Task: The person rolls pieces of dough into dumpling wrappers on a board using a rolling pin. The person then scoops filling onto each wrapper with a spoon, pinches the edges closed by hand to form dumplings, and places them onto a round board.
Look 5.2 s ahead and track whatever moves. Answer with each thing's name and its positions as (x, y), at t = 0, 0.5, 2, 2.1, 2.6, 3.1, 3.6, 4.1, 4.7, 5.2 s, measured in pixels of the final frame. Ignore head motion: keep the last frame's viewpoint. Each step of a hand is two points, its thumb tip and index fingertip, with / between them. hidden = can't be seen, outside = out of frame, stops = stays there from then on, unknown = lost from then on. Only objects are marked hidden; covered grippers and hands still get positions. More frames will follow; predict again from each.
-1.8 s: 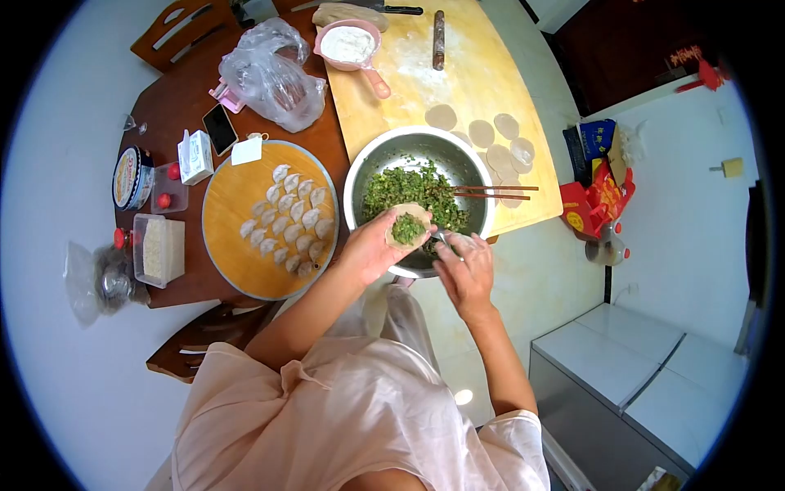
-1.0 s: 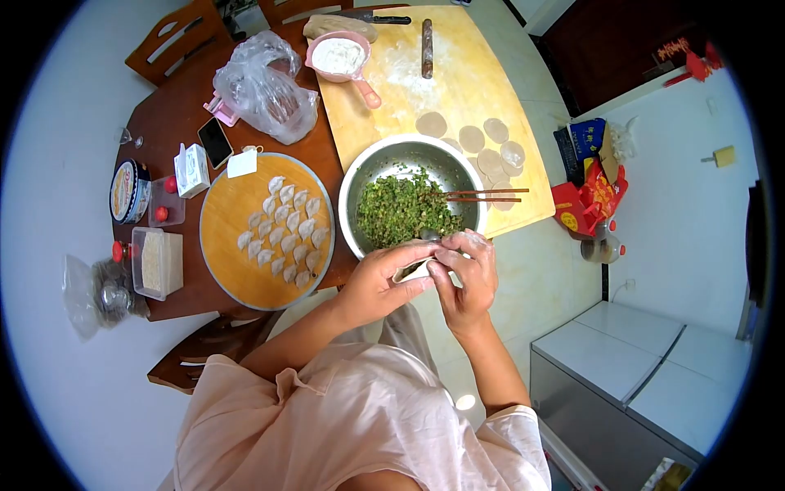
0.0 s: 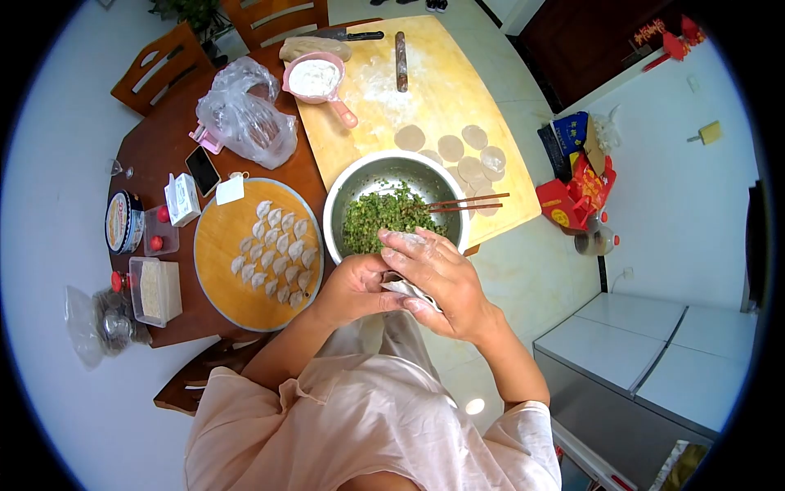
dumpling wrapper with green filling: (410, 290) (420, 308) (331, 328) (330, 323) (292, 286) (284, 279) (247, 244) (248, 224) (263, 208) (263, 208)
round dumpling wrapper: (486, 205) (486, 205) (486, 205) (486, 205) (486, 205) (486, 205) (486, 205) (486, 205) (488, 200) (495, 231)
left hand: (400, 302)/(413, 269) (438, 347)/(442, 282) (300, 323)/(302, 316) (293, 317)/(296, 313) (253, 288)/(257, 252) (253, 279)/(251, 247) (244, 245)/(245, 241) (239, 229)/(238, 227) (319, 207)/(317, 194) (475, 253)/(489, 225)
right hand: (406, 301)/(388, 253) (447, 301)/(415, 255) (289, 316)/(280, 295) (285, 311)/(277, 292) (271, 290)/(277, 257) (271, 275)/(263, 261) (305, 281)/(303, 264) (450, 271)/(443, 262) (491, 202)/(499, 196) (500, 243)/(504, 239)

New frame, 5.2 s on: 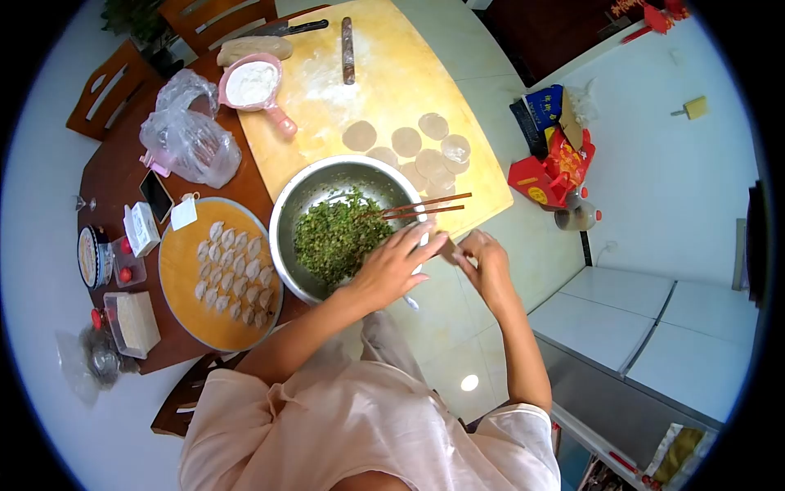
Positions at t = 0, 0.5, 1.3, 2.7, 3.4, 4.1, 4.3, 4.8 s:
metal spoon: (408, 300) (374, 274) (380, 300) (352, 286) (390, 288) (360, 295) (383, 295) (354, 296)
round dumpling wrapper: (446, 249) (286, 282) (284, 325) (303, 278) (289, 279) (284, 278) (284, 276) (275, 270)
left hand: (427, 272)/(440, 242) (293, 268)/(304, 254) (298, 305)/(304, 293) (298, 245)/(321, 238) (278, 256)/(296, 253) (276, 259)/(290, 253) (274, 258)/(290, 252) (266, 253)/(282, 245)
right hand: (458, 255)/(462, 250) (402, 304)/(391, 283) (407, 304)/(396, 297) (391, 319)/(382, 306) (424, 303)/(412, 293) (400, 300)/(393, 298) (406, 290)/(402, 286) (394, 305)/(384, 302)

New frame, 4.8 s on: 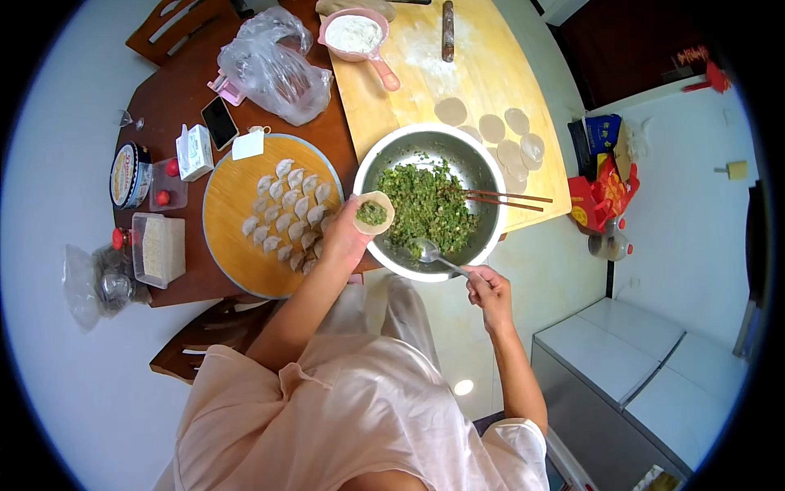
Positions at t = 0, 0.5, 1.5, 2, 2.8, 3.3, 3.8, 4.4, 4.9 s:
metal spoon: (439, 258) (430, 227) hidden hidden hidden hidden hidden hidden hidden
round dumpling wrapper: (373, 212) (417, 213) (429, 256) (437, 288) (430, 273) (455, 297) (447, 289) (453, 291) (458, 312)
left hand: (352, 196)/(367, 193) (395, 191)/(417, 191) (428, 249)/(438, 236) (453, 299)/(462, 260) (433, 293)/(442, 244) (431, 305)/(450, 271) (437, 306)/(459, 269) (444, 283)/(451, 281) (466, 365)/(488, 276)
right hand: (472, 275)/(462, 271) (451, 272)/(447, 254) (446, 283)/(453, 277) (442, 287)/(454, 279) (446, 285)/(455, 271) (447, 326)/(434, 258) (453, 298)/(443, 252) (468, 285)/(442, 245) (506, 303)/(451, 256)

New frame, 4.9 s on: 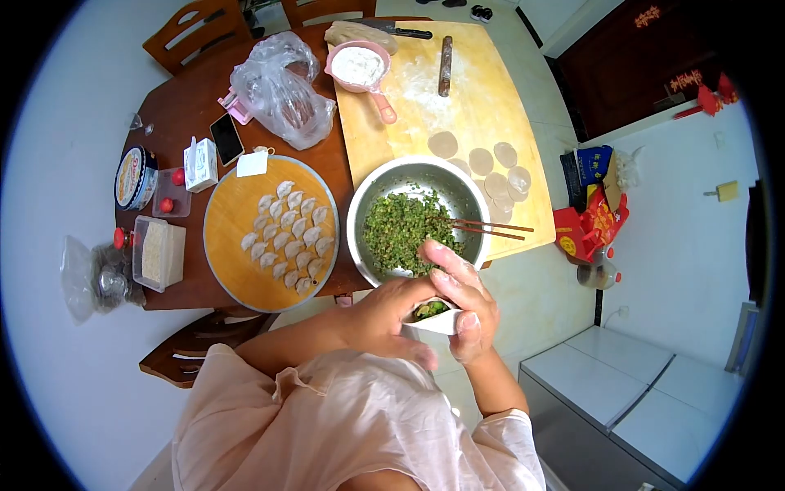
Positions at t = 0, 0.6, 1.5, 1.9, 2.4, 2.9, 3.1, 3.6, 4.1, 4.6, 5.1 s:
round dumpling wrapper: (432, 319) (437, 350) (348, 331) (316, 322) (265, 294) (265, 285) (259, 282) (249, 238) (245, 217) stops
left hand: (438, 365)/(460, 291) (431, 349)/(442, 329) (355, 313)/(361, 308) (307, 313)/(307, 313) (247, 298)/(256, 254) (255, 291)/(251, 253) (257, 286)/(252, 247) (241, 233)/(253, 228) (245, 219)/(244, 212) (248, 214)/(243, 203) (374, 187)/(375, 174)
right hand: (472, 312)/(427, 272) (445, 337)/(426, 291) (351, 306)/(340, 284) (300, 305)/(293, 284) (265, 298)/(269, 263) (267, 289)/(262, 264) (274, 277)/(267, 261) (342, 268)/(331, 264) (405, 282)/(394, 276) (543, 255)/(536, 255) (523, 177)/(528, 171)

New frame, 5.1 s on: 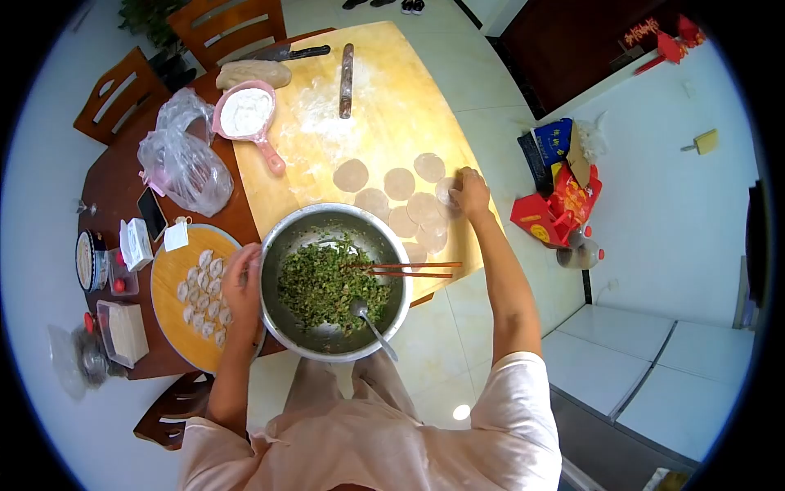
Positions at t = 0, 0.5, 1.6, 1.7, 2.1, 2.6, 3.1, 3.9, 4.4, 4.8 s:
metal spoon: (368, 322) (368, 322) (368, 319) (367, 319) (361, 339) (348, 345) (363, 337) (338, 326) (329, 331) (350, 329)
flour-dusted dumpling wrapper: (449, 191) (452, 197) (272, 320) (279, 337) (298, 358) (287, 362) (276, 325) (325, 312) (314, 313) (295, 302)
left hand: (256, 261)/(255, 247) (382, 256)/(387, 240) (267, 324)/(271, 302) (271, 343)/(275, 322) (297, 360)/(300, 351) (283, 359)/(288, 349) (257, 316)/(270, 309) (300, 300)/(318, 294) (290, 299)/(310, 294) (270, 291)/(289, 283)
right hand: (454, 189)/(459, 181) (463, 189)/(467, 187) (387, 348)/(380, 328) (386, 343)/(376, 325) (373, 360)/(369, 349) (362, 357)/(358, 356) (376, 346)/(369, 346) (358, 370)/(348, 354) (358, 371)/(342, 359) (374, 372)/(362, 363)

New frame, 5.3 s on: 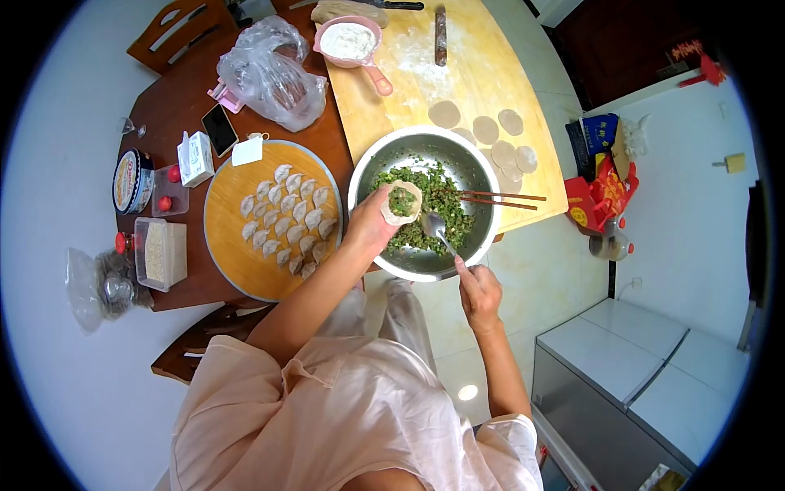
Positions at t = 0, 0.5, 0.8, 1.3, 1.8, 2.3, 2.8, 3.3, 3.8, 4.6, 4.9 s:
flour-dusted dumpling wrapper: (401, 203) (420, 231) (424, 238) (427, 257) (430, 283) (423, 271) (443, 294) (453, 315) (459, 345) (426, 309) hidden
left hand: (384, 185)/(396, 182) (409, 207)/(429, 212) (402, 206)/(432, 214) (413, 233)/(439, 232) (440, 297)/(450, 258) (431, 289)/(441, 255) (429, 302)/(445, 277) (440, 363)/(472, 285) (468, 370)/(484, 323) (428, 299)/(447, 288) (376, 302)/(383, 294)
right hand: (465, 276)/(460, 257) (452, 263)/(454, 247) (438, 265)/(445, 258) (441, 283)/(446, 277) (435, 279)/(445, 271) (440, 277)/(450, 271) (429, 308)/(418, 250) (491, 324)/(447, 274) (479, 341)/(459, 293) (442, 294)/(420, 254) (372, 300)/(356, 253)

